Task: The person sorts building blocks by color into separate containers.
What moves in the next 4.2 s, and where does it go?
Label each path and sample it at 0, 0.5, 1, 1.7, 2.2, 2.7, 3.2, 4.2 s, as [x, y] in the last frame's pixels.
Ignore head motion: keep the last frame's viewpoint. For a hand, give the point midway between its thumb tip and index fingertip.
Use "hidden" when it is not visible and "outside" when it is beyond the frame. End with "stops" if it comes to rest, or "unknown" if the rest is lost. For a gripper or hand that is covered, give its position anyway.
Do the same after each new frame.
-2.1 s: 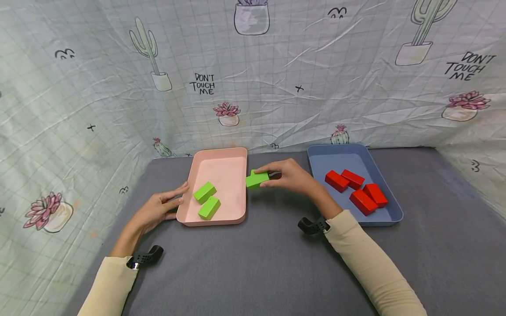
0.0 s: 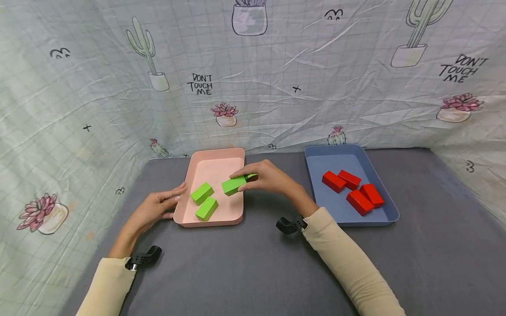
green rectangular block: [234, 185] [232, 186] [228, 185] [219, 182] [220, 177] [219, 172] [219, 183] [218, 186]
right hand: [233, 184] [230, 185] [225, 186] [218, 182] [218, 177] [217, 172] [218, 181] [216, 184]

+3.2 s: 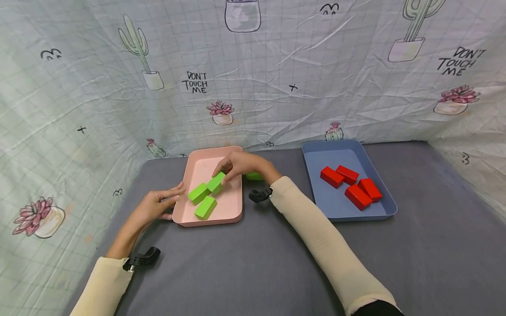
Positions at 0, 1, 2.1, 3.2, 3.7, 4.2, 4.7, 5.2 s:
right hand: [216, 180] [213, 183] [212, 184] [231, 161] [246, 164] [252, 171] [257, 173] [256, 174]

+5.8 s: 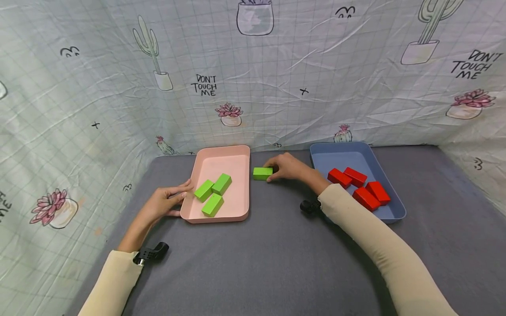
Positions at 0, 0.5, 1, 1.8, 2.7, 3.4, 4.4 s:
green rectangular block: [263, 174] [263, 174] [262, 171] [265, 168] [271, 166] [272, 169] [266, 173]
right hand: [263, 175] [262, 175] [262, 172] [263, 168] [271, 165] [271, 168] [265, 171]

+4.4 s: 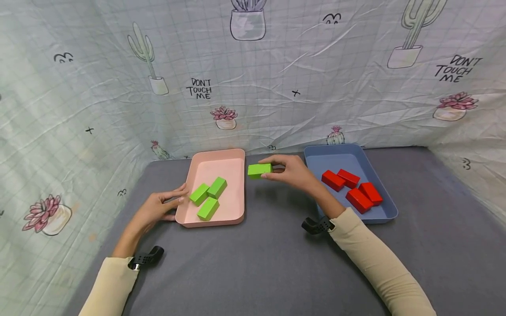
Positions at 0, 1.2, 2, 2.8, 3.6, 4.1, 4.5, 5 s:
green rectangular block: [259, 170] [256, 171] [251, 172] [244, 175] [242, 177] [240, 181] [238, 184] [234, 187]
right hand: [259, 170] [255, 172] [249, 172] [243, 174] [241, 177] [239, 180] [236, 184] [232, 187]

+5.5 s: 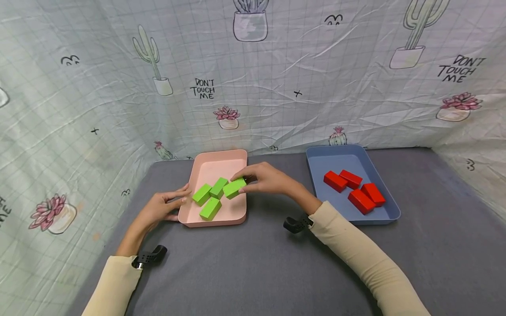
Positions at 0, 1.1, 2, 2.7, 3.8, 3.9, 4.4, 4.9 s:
green rectangular block: [235, 188] [231, 187] [227, 192] [225, 191] [222, 190] stops
right hand: [233, 187] [229, 186] [226, 192] [224, 189] [222, 188] stops

